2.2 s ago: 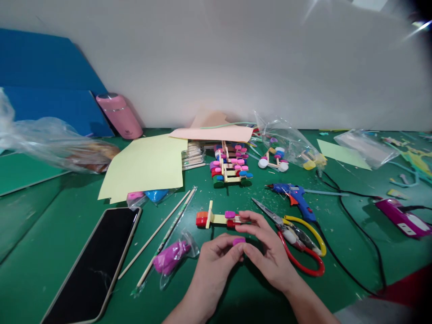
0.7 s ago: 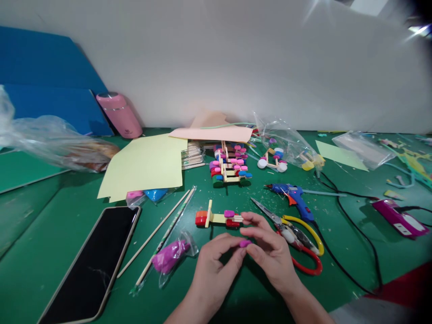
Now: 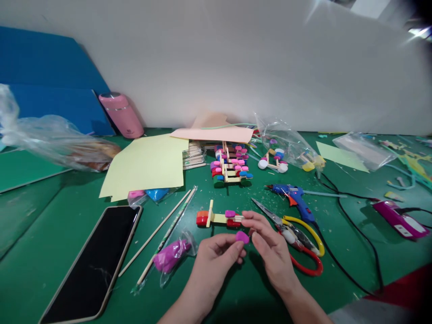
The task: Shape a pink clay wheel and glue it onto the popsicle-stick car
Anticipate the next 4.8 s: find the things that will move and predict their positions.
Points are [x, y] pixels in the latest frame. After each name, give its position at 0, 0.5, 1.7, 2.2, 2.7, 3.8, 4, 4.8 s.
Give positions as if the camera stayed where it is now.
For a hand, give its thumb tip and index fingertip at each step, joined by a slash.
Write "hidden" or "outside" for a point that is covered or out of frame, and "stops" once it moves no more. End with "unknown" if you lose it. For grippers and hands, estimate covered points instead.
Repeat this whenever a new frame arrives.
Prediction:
left hand: [246, 243]/[249, 243] [241, 236]/[245, 236] [235, 232]/[240, 238] [238, 234]/[237, 243] [238, 235]/[238, 245] [247, 245]/[249, 251] [247, 245]/[249, 254] [245, 242]/[247, 251]
right hand: [252, 236]/[243, 228] [247, 238]/[243, 237] [248, 235]/[246, 242] [243, 240]/[240, 247] [243, 241]/[242, 250] [241, 249]/[235, 236] [240, 250]/[235, 240] [242, 248]/[237, 235]

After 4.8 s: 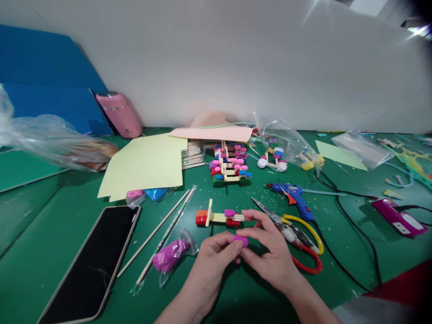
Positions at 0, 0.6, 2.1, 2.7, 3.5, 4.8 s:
left hand: [245, 241]/[246, 250] [247, 244]/[248, 250] [236, 235]/[245, 244] [237, 239]/[249, 241] [236, 236]/[243, 240] [241, 238]/[243, 248]

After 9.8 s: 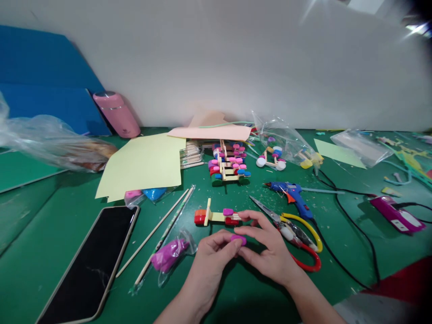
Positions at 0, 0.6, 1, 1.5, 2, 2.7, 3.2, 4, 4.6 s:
small pink clay piece: [239, 240] [242, 239] [236, 239] [243, 239] [238, 234] [233, 234] [234, 234] [238, 238] [245, 249]
left hand: [243, 241]/[245, 246] [239, 236]/[246, 241] [243, 241]/[245, 244] [241, 238]/[247, 245] [237, 234]/[241, 237] [240, 237]/[241, 235] [239, 236]/[242, 237] [243, 239]/[247, 246] [249, 247]/[250, 256]
right hand: [240, 248]/[234, 232] [241, 247]/[235, 234] [239, 247]/[231, 233] [242, 246]/[237, 231] [245, 248]/[241, 222] [241, 260]/[238, 226] [240, 260]/[236, 228] [244, 252]/[238, 231] [247, 256]/[235, 243]

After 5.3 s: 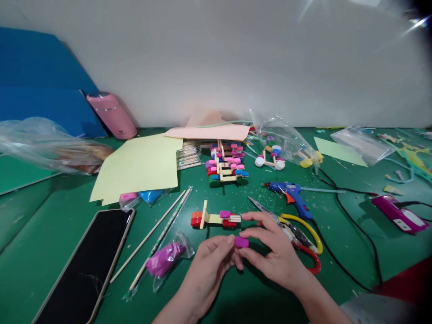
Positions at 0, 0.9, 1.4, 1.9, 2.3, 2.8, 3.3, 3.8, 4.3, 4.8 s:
blue hot glue gun: [290, 193] [290, 193] [291, 191] [294, 191] [286, 214] [283, 219] [281, 220] [277, 220] stops
left hand: [238, 238]/[245, 249] [240, 241]/[238, 247] [242, 242]/[243, 248] [238, 239]/[242, 246] [241, 247]/[244, 249] [232, 247]/[237, 245] stops
right hand: [243, 248]/[240, 239] [306, 212]/[312, 202] [299, 204]/[300, 202] [303, 210]/[299, 205] [293, 235]/[289, 221] [293, 240]/[288, 225] [289, 242]/[282, 230] [285, 243]/[277, 229] [284, 243]/[277, 229] [285, 247]/[277, 227]

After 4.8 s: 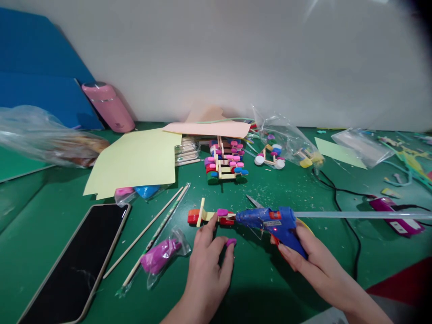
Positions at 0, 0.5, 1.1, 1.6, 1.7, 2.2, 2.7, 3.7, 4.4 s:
blue hot glue gun: [276, 222] [279, 224] [283, 225] [287, 225] [287, 224] [285, 222] [286, 225] [279, 221] [273, 219]
right hand: [282, 247]/[274, 227] [285, 247]/[277, 227] [288, 249]/[280, 230] [293, 250]/[284, 231] [292, 248]/[284, 229] [291, 244]/[283, 225] [293, 248]/[284, 232] [284, 243]/[277, 225] [279, 239]/[271, 224]

